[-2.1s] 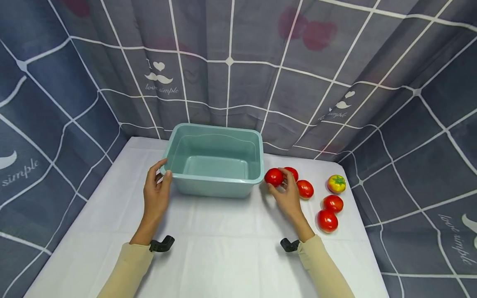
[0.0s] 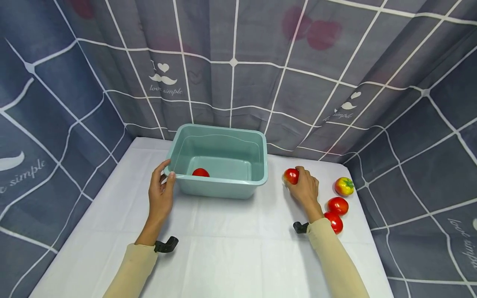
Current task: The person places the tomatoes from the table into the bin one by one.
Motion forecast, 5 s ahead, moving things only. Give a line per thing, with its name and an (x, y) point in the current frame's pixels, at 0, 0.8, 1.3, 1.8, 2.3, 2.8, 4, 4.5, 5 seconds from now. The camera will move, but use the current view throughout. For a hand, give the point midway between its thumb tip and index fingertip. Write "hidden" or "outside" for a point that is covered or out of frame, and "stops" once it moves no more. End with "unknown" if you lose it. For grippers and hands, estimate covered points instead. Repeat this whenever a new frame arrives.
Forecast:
red tomato with yellow-green top: (291, 176) (290, 160) (261, 147) (235, 156) (196, 162) stops
red tomato with yellow-green top: (309, 191) (309, 191) (309, 191) (309, 191) (309, 191) (308, 189) (301, 167) (270, 152) (247, 153)
right hand: (291, 174) (288, 158) (258, 145) (238, 146) (267, 152) (307, 183) (299, 165) (267, 149) (241, 151)

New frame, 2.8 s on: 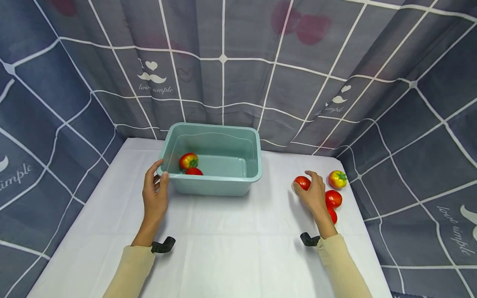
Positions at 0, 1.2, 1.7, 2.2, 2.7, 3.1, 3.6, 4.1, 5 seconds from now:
red tomato with yellow-green top: (302, 184) (293, 162) (260, 148) (237, 149) (216, 162) stops
red tomato with yellow-green top: (332, 215) (332, 215) (332, 215) (332, 215) (332, 215) (332, 215) (329, 215) (327, 214) (296, 176)
right hand: (301, 178) (292, 160) (260, 145) (234, 149) (224, 148) (242, 151) (310, 185) (329, 215) (297, 176)

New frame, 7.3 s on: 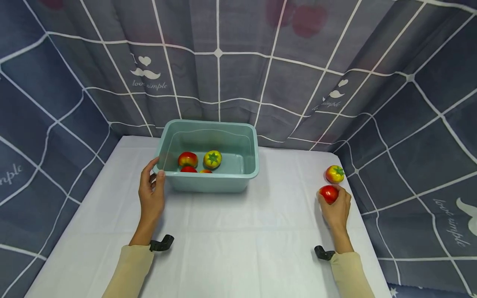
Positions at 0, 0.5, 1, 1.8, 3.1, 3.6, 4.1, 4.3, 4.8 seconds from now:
red tomato with yellow-green top: (329, 194) (319, 184) (282, 157) (231, 173) stops
red tomato with yellow-green top: (335, 175) (335, 175) (335, 175) (335, 175) (336, 174) (327, 167) (285, 144) (262, 138) (240, 140)
right hand: (329, 193) (319, 182) (282, 155) (246, 147) (336, 171) (326, 164) (281, 140) (256, 135) (233, 138)

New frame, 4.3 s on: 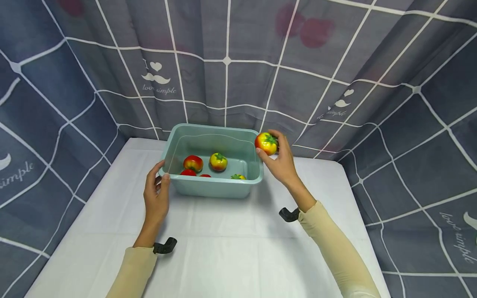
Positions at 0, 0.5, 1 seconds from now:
red tomato with yellow-green top: (267, 144) (245, 145) (237, 162)
right hand: (262, 140) (239, 143) (250, 149)

